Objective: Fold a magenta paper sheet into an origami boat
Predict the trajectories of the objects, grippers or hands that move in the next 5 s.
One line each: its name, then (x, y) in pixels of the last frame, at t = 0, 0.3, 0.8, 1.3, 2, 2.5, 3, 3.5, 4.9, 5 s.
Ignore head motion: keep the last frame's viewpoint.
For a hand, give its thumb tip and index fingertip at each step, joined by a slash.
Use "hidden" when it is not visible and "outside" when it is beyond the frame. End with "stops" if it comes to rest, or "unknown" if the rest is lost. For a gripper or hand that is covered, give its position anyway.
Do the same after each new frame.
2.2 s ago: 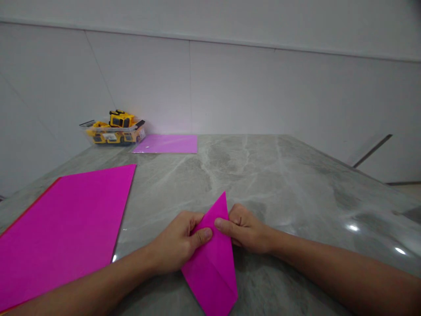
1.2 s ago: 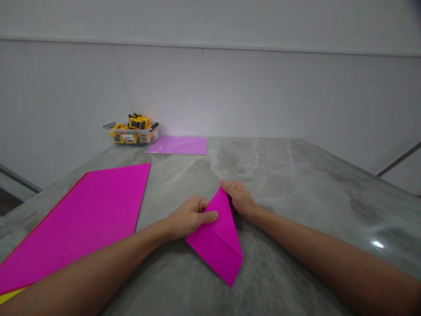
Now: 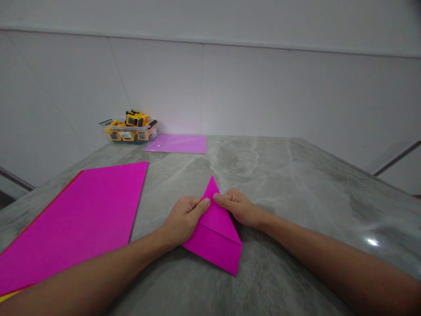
folded magenta paper sheet: (216, 228) (213, 221) (203, 205) (203, 197) (200, 193) (199, 191) (195, 185) (197, 186) (211, 177) (210, 177)
left hand: (215, 202)/(205, 222) (210, 197)/(200, 216) (196, 187)/(188, 205) (200, 188)/(199, 193) (197, 185)/(198, 188) (208, 192)/(198, 177) (203, 188)/(192, 172) (199, 193)/(193, 170) (212, 195)/(201, 175) (212, 194)/(199, 175)
right hand: (214, 195)/(223, 218) (212, 199)/(226, 220) (210, 197)/(224, 217) (213, 202)/(227, 218) (212, 207)/(230, 224) (205, 224)/(221, 225) (212, 211)/(218, 211) (226, 187)/(221, 185) (231, 178)/(233, 171) (231, 178)/(231, 173)

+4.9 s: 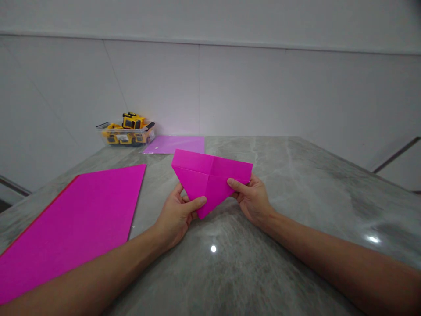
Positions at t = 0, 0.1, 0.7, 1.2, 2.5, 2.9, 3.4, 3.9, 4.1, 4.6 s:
folded magenta paper sheet: (209, 179) (208, 179) (211, 185) (209, 189) (204, 185) (203, 182) (209, 178) (210, 181) (216, 172) (217, 225)
left hand: (210, 198)/(199, 177) (210, 196)/(197, 177) (212, 203)/(211, 201) (208, 195)/(206, 188) (199, 189)/(198, 184) (188, 183)/(194, 187) (182, 183)/(190, 196) (185, 180)/(173, 171) (197, 186)/(182, 172) (199, 189)/(198, 189)
right hand: (229, 180)/(231, 173) (229, 180)/(230, 174) (213, 196)/(219, 198) (214, 200)/(217, 189) (208, 205)/(210, 203) (209, 203)/(211, 203) (212, 199)/(222, 205) (217, 194)/(218, 190) (226, 180)/(227, 171) (218, 191)/(215, 195)

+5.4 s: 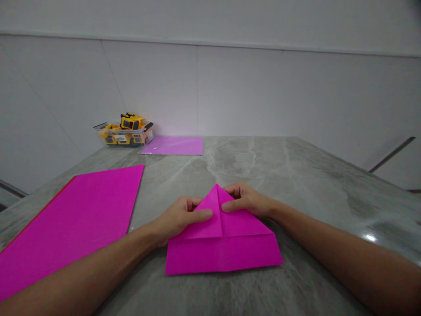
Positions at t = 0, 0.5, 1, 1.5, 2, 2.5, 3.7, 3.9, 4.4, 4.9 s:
folded magenta paper sheet: (222, 236) (217, 252) (215, 242) (214, 244) (210, 260) (209, 273) (210, 235) (209, 237) (211, 232) (204, 221)
left hand: (215, 213)/(216, 219) (215, 233)/(216, 233) (215, 241)/(223, 216) (210, 239)/(214, 235) (214, 212)/(206, 229) (220, 220)/(193, 230) (213, 228)/(216, 213) (214, 227)/(213, 221) (211, 229)/(216, 215) (206, 212)/(201, 187)
right hand: (224, 211)/(219, 209) (215, 225)/(214, 224) (218, 229)/(219, 225) (217, 238)/(213, 229) (213, 252)/(216, 243) (208, 215)/(209, 221) (216, 223)/(221, 223) (215, 221)/(220, 226) (215, 220)/(224, 221) (212, 208)/(212, 190)

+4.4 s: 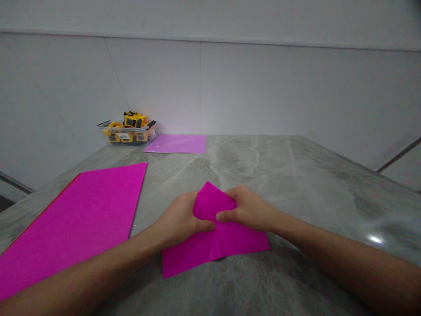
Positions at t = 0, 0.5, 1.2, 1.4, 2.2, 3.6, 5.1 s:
folded magenta paper sheet: (214, 231) (208, 219) (215, 211) (215, 211) (216, 207) (207, 200) (208, 223)
left hand: (215, 227)/(220, 213) (210, 211)/(204, 186) (220, 235)/(222, 218) (219, 234)/(220, 224) (222, 233)/(224, 228) (213, 220)/(211, 208) (198, 216)/(197, 227)
right hand: (219, 219)/(228, 220) (215, 206)/(215, 189) (221, 233)/(216, 211) (222, 238)/(216, 214) (223, 231)/(219, 219) (217, 219)/(209, 214) (219, 208)/(217, 215)

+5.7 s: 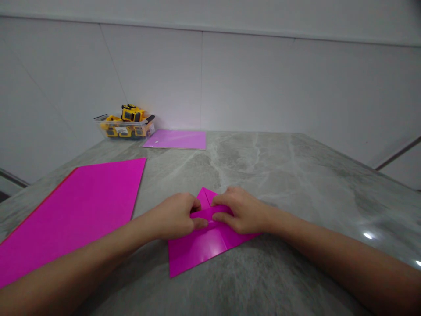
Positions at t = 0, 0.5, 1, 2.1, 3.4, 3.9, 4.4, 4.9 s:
folded magenta paper sheet: (210, 230) (210, 219) (213, 220) (212, 213) (221, 224) (223, 225) (213, 212) (214, 211)
left hand: (205, 223)/(192, 226) (204, 219)/(194, 207) (206, 214)/(193, 199) (210, 234)/(213, 215) (217, 231)/(220, 217) (221, 232)/(220, 229) (203, 202)/(206, 200) (208, 212)/(211, 211)
right hand: (215, 216)/(217, 216) (212, 210)/(214, 205) (211, 207)/(223, 209) (212, 205)/(217, 195) (212, 200)/(227, 168) (208, 177)/(224, 164) (215, 213)/(230, 201) (209, 207)/(222, 179)

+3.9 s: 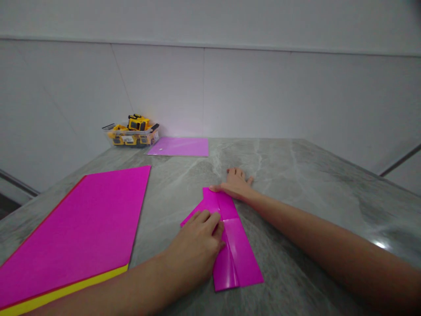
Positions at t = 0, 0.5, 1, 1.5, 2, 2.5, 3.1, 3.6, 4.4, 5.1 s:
folded magenta paper sheet: (226, 233) (216, 220) (217, 219) (216, 219) (209, 220) (207, 193) (208, 198) (208, 200) (222, 237) (223, 225)
left hand: (224, 241)/(223, 238) (206, 210)/(208, 208) (211, 220)/(214, 219) (211, 222)/(212, 213) (204, 212)/(203, 215) (202, 193)/(168, 169) (217, 210)/(216, 206) (218, 214)/(217, 216) (205, 212)/(203, 224) (207, 214)/(206, 223)
right hand: (210, 185)/(226, 171) (218, 222)/(233, 209) (212, 215)/(224, 186) (234, 245)/(226, 195) (225, 218)/(224, 200) (225, 201)/(231, 200) (221, 205)/(222, 205) (221, 202)/(220, 203) (214, 211)/(219, 218) (222, 210)/(222, 214)

